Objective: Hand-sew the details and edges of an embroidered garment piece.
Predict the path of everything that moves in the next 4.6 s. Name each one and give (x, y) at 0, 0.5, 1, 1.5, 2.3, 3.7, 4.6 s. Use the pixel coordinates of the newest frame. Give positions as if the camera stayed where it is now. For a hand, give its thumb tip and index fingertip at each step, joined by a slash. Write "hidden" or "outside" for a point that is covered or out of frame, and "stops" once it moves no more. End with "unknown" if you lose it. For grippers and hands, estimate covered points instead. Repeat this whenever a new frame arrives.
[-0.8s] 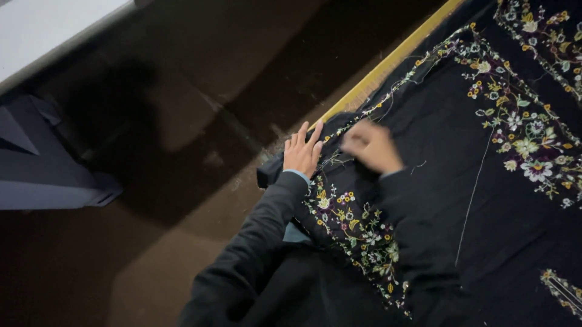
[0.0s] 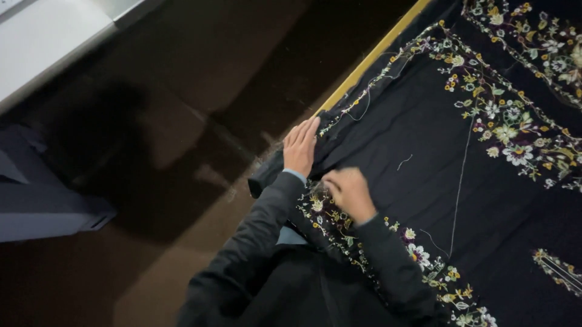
thin white thread: (323, 183) (334, 127) (332, 131) (363, 108) (344, 112) (345, 110) (371, 86)
left hand: (314, 136)/(317, 119) (332, 137)/(326, 114) (332, 138)/(325, 113) (330, 138)/(317, 113) (323, 127)/(314, 100) (341, 122)/(334, 95) (341, 117)/(340, 90)
right hand: (321, 184)/(322, 179) (334, 123)/(333, 118) (329, 134)/(337, 131) (382, 94)/(387, 103) (347, 114)/(355, 118) (345, 110)/(347, 110) (359, 106)/(368, 95)

